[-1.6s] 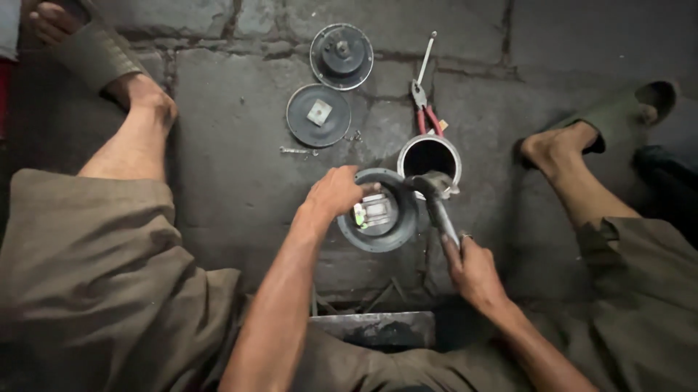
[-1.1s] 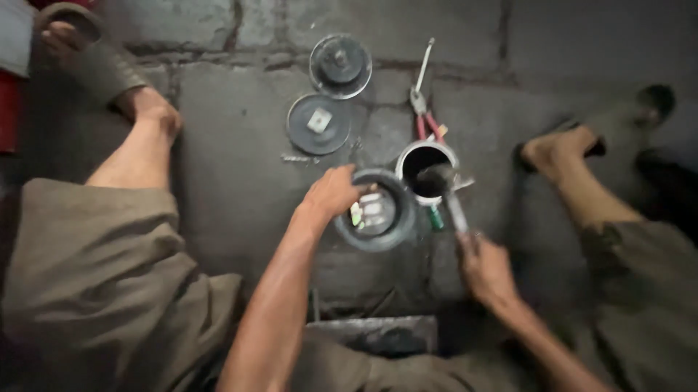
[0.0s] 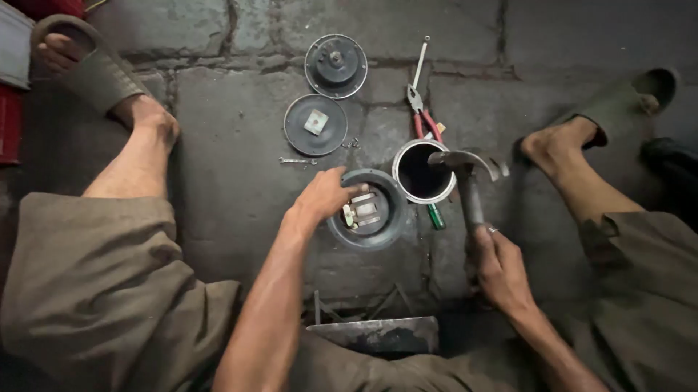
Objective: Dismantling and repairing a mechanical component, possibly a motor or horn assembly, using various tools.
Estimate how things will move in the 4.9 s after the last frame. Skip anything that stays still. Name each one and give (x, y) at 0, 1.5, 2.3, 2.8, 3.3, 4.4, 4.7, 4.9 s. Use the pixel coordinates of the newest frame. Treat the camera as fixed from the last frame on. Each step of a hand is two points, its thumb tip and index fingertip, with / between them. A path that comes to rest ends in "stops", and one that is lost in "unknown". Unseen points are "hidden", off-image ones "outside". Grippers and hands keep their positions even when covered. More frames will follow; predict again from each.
gray round horn housing with bracket: (368, 209) (395, 279) (398, 291) (411, 293) (383, 245) (377, 227) stops
steel claw hammer: (473, 209) (473, 219) (501, 203) (498, 220) (471, 216) (437, 248) (437, 244) (462, 244)
left hand: (366, 189)/(348, 184) (398, 251)/(388, 232) (415, 288)/(435, 307) (366, 267)/(392, 261) (344, 220)/(355, 220) (336, 209)/(351, 210) stops
right hand: (479, 231)/(471, 252) (445, 243)/(447, 229) (446, 256)/(462, 221) (461, 246)/(462, 226) (447, 228)/(456, 233) (440, 265)/(436, 260) (443, 259)/(440, 259) (455, 257)/(448, 256)

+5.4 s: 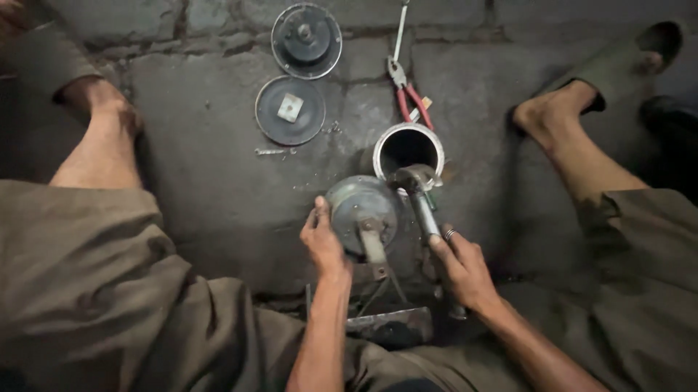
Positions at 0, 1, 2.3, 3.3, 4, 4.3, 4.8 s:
gray round horn housing with bracket: (364, 216) (368, 212) (375, 219) (372, 217) (372, 226) (364, 232) (390, 259)
steel claw hammer: (430, 229) (461, 238) (461, 228) (443, 220) (443, 223) (465, 225) (474, 214)
left hand: (318, 198)/(335, 198) (321, 193)/(334, 194) (345, 183)/(348, 189) (353, 175)/(353, 182) (354, 184)/(350, 190) (353, 192)/(338, 197) (390, 204)/(390, 220)
right hand: (445, 233)/(442, 237) (449, 255)/(443, 239) (458, 256)/(455, 238) (448, 236)/(457, 228) (454, 236)/(469, 223) (467, 247)/(477, 234) (448, 233)/(462, 214)

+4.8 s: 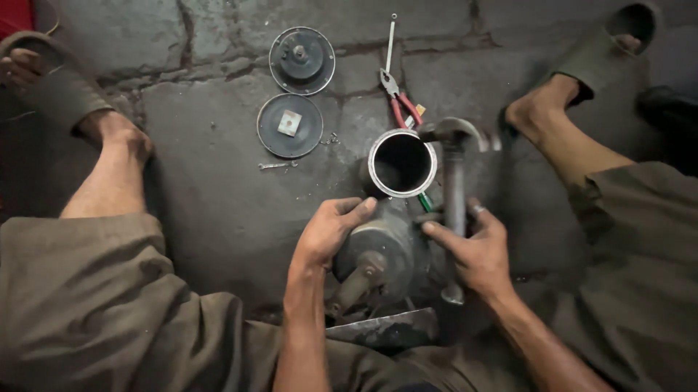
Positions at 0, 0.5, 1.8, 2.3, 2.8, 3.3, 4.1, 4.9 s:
gray round horn housing with bracket: (377, 255) (374, 254) (367, 230) (360, 217) (358, 204) (349, 291) (349, 191) (382, 200)
steel claw hammer: (455, 205) (440, 210) (440, 213) (427, 221) (434, 217) (476, 278) (492, 197) (433, 258)
left hand: (372, 202)/(376, 218) (365, 201)/(374, 213) (321, 193)/(336, 199) (302, 195)/(322, 194) (296, 196)/(321, 190) (294, 207)/(305, 196) (299, 188)/(321, 182) (339, 190)/(349, 192)
right hand: (431, 225)/(445, 206) (415, 232)/(427, 212) (414, 229)/(424, 218) (406, 237)/(412, 224) (409, 236)/(414, 223) (442, 255)/(444, 236) (487, 200)/(481, 207) (431, 274)/(442, 258)

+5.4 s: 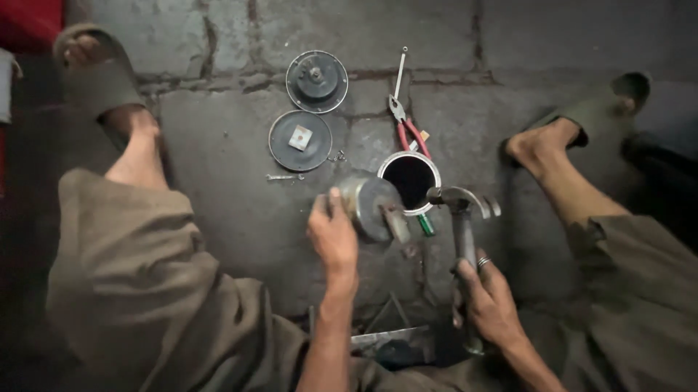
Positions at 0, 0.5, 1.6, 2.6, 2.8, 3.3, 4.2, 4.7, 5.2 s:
gray round horn housing with bracket: (371, 209) (357, 221) (347, 214) (348, 209) (346, 204) (344, 196) (344, 198) (348, 198) (349, 186)
steel claw hammer: (467, 259) (457, 260) (413, 247) (445, 241) (418, 241) (413, 234) (436, 227) (416, 231) (450, 217)
left hand: (334, 189)/(336, 197) (336, 197)/(331, 206) (330, 195)/(329, 203) (331, 194)/(330, 203) (337, 195)/(329, 198) (343, 200)/(338, 204) (342, 201)/(337, 203) (369, 212)/(337, 205) (369, 216)/(339, 206)
right hand: (459, 262)/(452, 267) (456, 261)/(448, 274) (413, 251)/(416, 242) (441, 243)/(436, 256) (425, 241)/(418, 249) (415, 240)/(416, 238) (436, 225)/(426, 244) (415, 233)/(415, 228) (436, 233)/(431, 237)

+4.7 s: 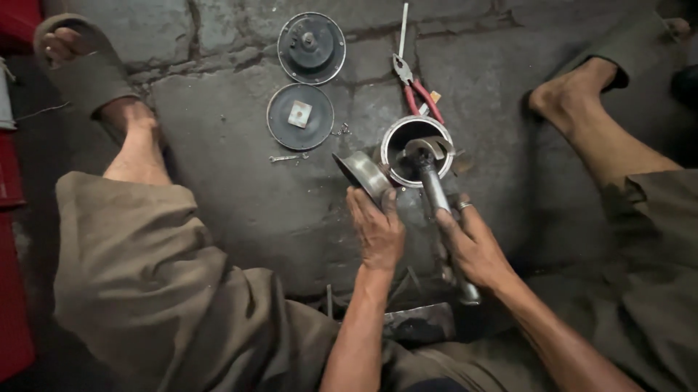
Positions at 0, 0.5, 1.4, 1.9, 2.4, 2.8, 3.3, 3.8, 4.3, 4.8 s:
gray round horn housing with bracket: (365, 180) (367, 166) (364, 163) (373, 157) (362, 165) (349, 179) (351, 206) (379, 219) (381, 222) (389, 220)
steel claw hammer: (440, 212) (477, 195) (459, 201) (465, 189) (532, 185) (455, 212) (458, 194) (452, 201) (467, 196) (477, 190)
left hand: (388, 193)/(354, 188) (389, 198)/(358, 189) (381, 192)/(354, 183) (379, 189)/(354, 181) (379, 192)/(354, 185) (375, 193)/(358, 185) (344, 205)/(340, 207) (347, 220)/(365, 220) (347, 230)/(366, 241) (361, 233)/(376, 241)
right hand: (438, 214)/(439, 208) (461, 214)/(456, 218) (468, 217)/(468, 222) (461, 190)/(455, 215) (495, 235)/(494, 228) (457, 208)/(451, 229) (435, 211)/(445, 219) (421, 233)/(429, 222) (429, 232)/(436, 218) (434, 229)/(442, 222)

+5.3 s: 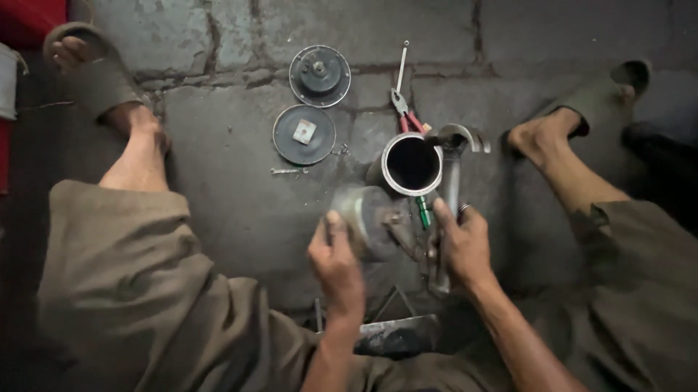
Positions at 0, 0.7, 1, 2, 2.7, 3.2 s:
gray round horn housing with bracket: (364, 223) (323, 217) (323, 203) (352, 220) (361, 228) (321, 234)
steel claw hammer: (448, 205) (467, 200) stops
red-handled pliers: (406, 114) (406, 114) (389, 97) (405, 259) (404, 276) (410, 279)
left hand: (336, 214)/(352, 227) (280, 200)/(303, 202) (281, 194)/(307, 192) (344, 237)/(345, 247) (386, 253)/(368, 254) (218, 165)/(219, 175)
right hand: (433, 205)/(436, 215) (412, 123)/(432, 105) (394, 116)/(412, 107) (402, 298)/(393, 257) (391, 307)/(380, 272) (390, 325)/(393, 275)

